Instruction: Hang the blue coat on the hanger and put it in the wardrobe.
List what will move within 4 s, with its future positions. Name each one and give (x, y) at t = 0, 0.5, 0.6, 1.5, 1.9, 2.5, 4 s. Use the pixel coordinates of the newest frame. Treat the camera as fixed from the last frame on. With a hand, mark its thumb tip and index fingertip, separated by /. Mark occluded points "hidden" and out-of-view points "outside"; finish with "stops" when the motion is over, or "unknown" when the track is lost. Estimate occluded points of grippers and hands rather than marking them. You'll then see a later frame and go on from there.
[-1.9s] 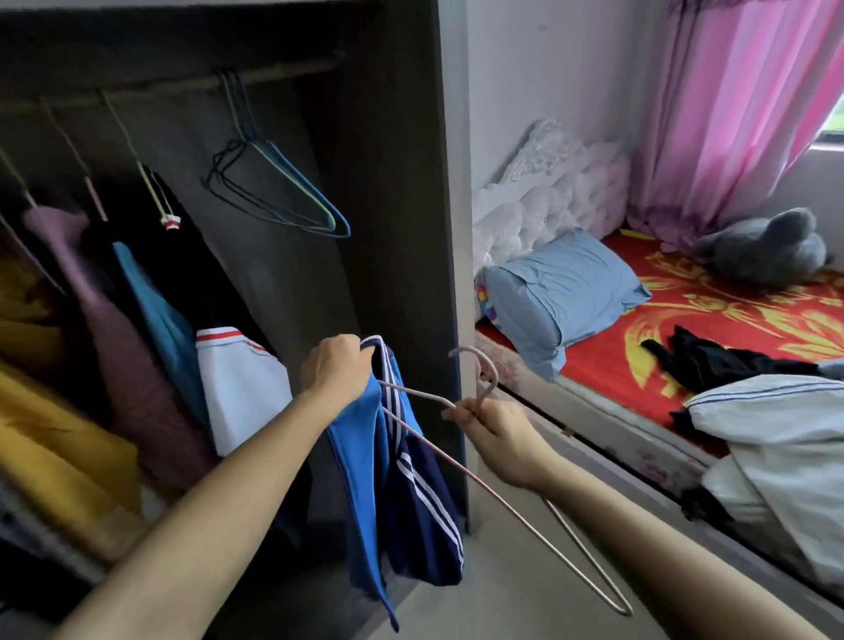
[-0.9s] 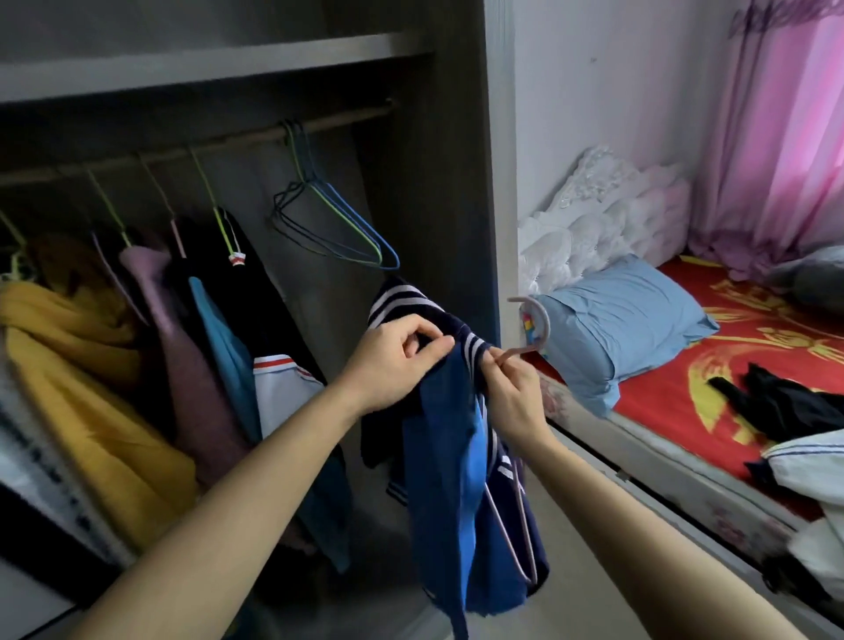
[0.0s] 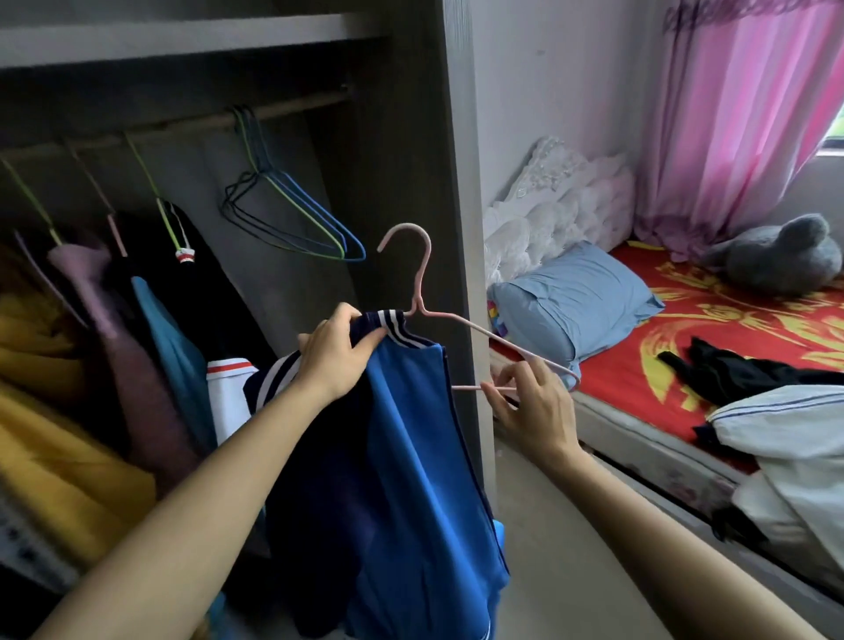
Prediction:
blue coat with navy striped sleeves: (389, 488) (382, 468) (376, 477) (390, 469) (389, 468) (438, 444) (460, 436)
pink wire hanger: (429, 343) (416, 313) (416, 323) (414, 298) (383, 312) (402, 361) (427, 305)
left hand: (382, 327)/(362, 330) (396, 295)/(370, 302) (409, 333)/(369, 320) (344, 316)/(352, 282) (318, 328)/(326, 288) (378, 355)/(362, 328) (400, 299)/(401, 293)
right hand: (485, 385)/(502, 381) (416, 450)/(407, 447) (392, 482)/(378, 471) (419, 437)/(435, 445) (480, 421)/(479, 431) (528, 273)/(524, 283) (479, 288)/(476, 257)

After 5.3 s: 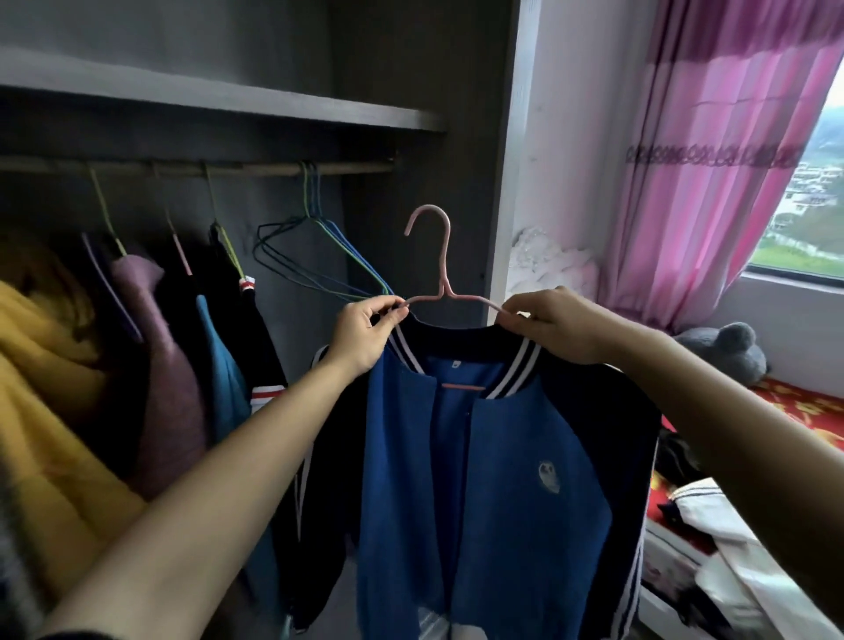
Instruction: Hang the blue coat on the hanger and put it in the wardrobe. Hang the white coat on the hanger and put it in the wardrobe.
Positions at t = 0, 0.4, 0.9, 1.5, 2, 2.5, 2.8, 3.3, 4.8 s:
blue coat with navy striped sleeves: (468, 488) (450, 464) (365, 351) (321, 379) (320, 472) stops
pink wire hanger: (447, 310) (402, 293) (316, 216) (252, 228) (244, 220) stops
white coat with navy collar: (738, 554) (738, 554) (738, 554) (738, 554) (738, 554) (738, 554) (738, 554) (738, 554) (801, 558)
left hand: (403, 310)/(405, 305) (371, 291)/(371, 284) (271, 208)/(266, 188) (204, 190)/(192, 164) (279, 251)/(265, 228) (555, 485)/(547, 440) (745, 512)/(730, 461) outside (829, 565)/(805, 550)
right hand: (499, 313)/(499, 325) (445, 295)/(446, 310) (345, 222)/(347, 234) (262, 244)/(274, 260) (360, 281)/(363, 271) (655, 529)/(687, 487) outside outside outside

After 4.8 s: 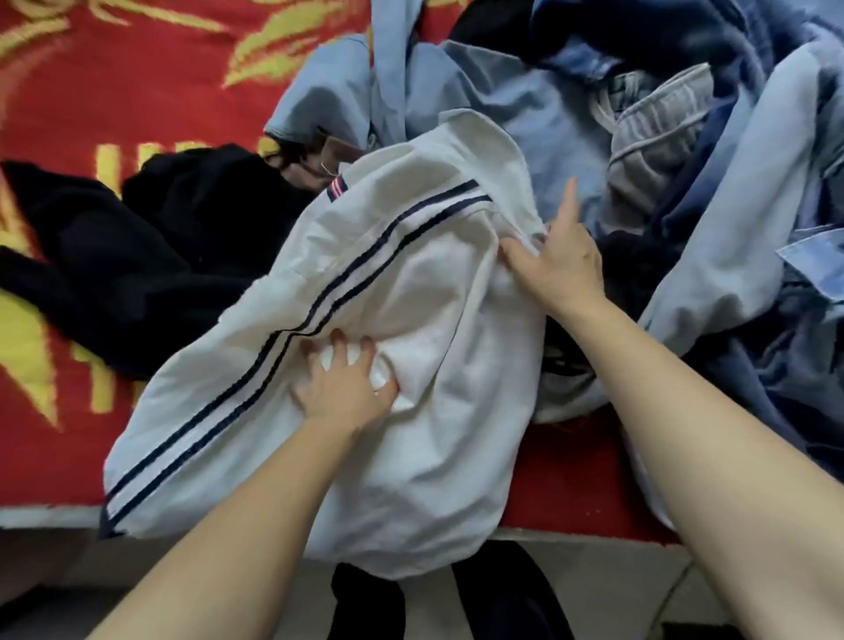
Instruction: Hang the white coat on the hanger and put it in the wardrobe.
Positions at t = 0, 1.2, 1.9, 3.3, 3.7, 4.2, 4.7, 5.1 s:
white coat with navy collar: (369, 356) (326, 414) hidden outside outside outside outside outside
left hand: (394, 372)/(370, 337) (343, 465)/(304, 516) unknown
right hand: (504, 232)/(565, 183) (473, 476)/(448, 403) unknown

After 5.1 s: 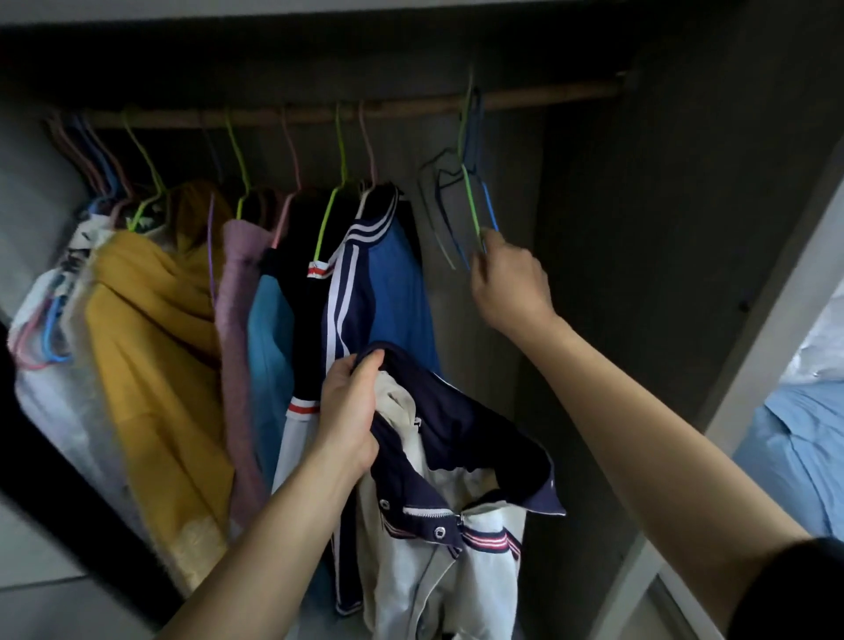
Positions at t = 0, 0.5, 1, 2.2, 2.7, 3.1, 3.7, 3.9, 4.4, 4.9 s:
white coat with navy collar: (442, 508) (416, 592) outside outside outside outside outside outside outside outside
green wire hanger: (464, 205) (519, 353) (627, 497) outside outside outside outside outside outside outside
left hand: (378, 351)/(379, 354) (424, 412)/(426, 424) (529, 521)/(552, 518) (694, 561)/(686, 561) (703, 536)/(740, 511) (811, 591)/outside (787, 388)/(693, 450) (762, 373)/(679, 437) (674, 533)/(598, 477) (722, 287)/(684, 296)
right hand: (475, 253)/(480, 242) (548, 489)/(557, 452) (658, 630)/(678, 599) outside outside/(820, 634) outside outside outside outside outside

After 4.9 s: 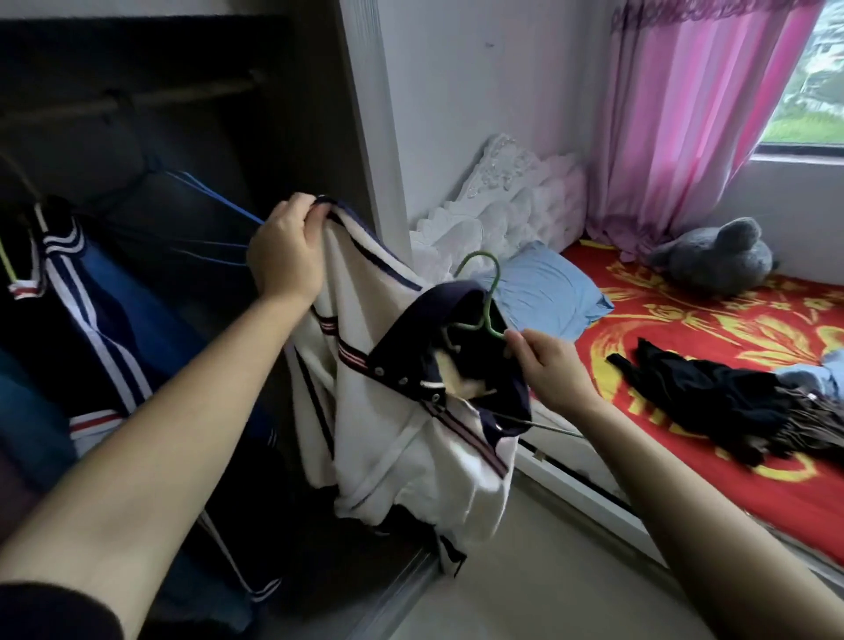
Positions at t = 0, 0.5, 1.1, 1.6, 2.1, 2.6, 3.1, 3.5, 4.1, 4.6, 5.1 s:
white coat with navy collar: (402, 396) (401, 443) (424, 462) (415, 471) (404, 474) (399, 458) (432, 480) (453, 492) (450, 466) (435, 453) (434, 458)
green wire hanger: (475, 356) (455, 329) (454, 359) (418, 361) (388, 360) (374, 380) (395, 371) (399, 375) (404, 360) (393, 333) (398, 330)
left hand: (319, 200)/(315, 214) (404, 234)/(382, 267) (449, 270)/(426, 320) (395, 281)/(371, 338) (383, 305)/(344, 345) (386, 346)/(345, 371) (396, 328)/(390, 350) (350, 281)/(371, 317) (366, 239)/(394, 275) (355, 208)/(388, 240) (371, 215)/(406, 218)
right hand: (514, 327)/(514, 355) (490, 293)/(495, 335) (489, 316)/(487, 354) (558, 388)/(555, 397) (526, 402)/(519, 422) (515, 318)/(515, 337) (480, 314)/(483, 333) (467, 339)/(472, 355) (469, 360)/(475, 363) (497, 332)/(515, 341) (454, 320)/(468, 325)

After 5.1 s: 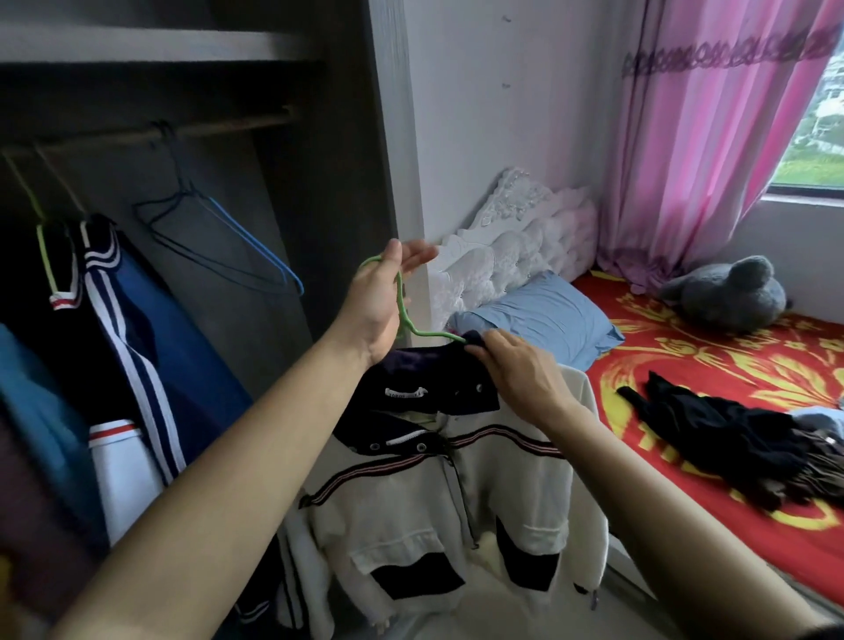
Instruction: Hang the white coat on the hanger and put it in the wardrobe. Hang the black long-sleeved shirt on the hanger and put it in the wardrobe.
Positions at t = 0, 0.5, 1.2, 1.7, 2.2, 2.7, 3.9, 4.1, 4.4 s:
white coat with navy collar: (448, 482) (455, 475) (420, 474) (356, 414) (268, 349) (264, 353) (313, 492) (313, 492) hidden
green wire hanger: (415, 354) (414, 347) (336, 341) (215, 268) (136, 190) (149, 211) hidden hidden hidden
left hand: (397, 243)/(429, 248) (380, 229)/(417, 234) (309, 222)/(352, 246) (124, 222)/(128, 219) (63, 192)/(24, 141) (66, 188)/(37, 134) (522, 415)/(517, 369) (701, 460)/(687, 406) outside
right hand: (471, 346)/(483, 352) (543, 360)/(555, 369) (366, 347)/(369, 355) (244, 278)/(234, 284) (152, 204)/(134, 192) (157, 223)/(149, 224) (620, 440)/(659, 402) (832, 511)/outside outside

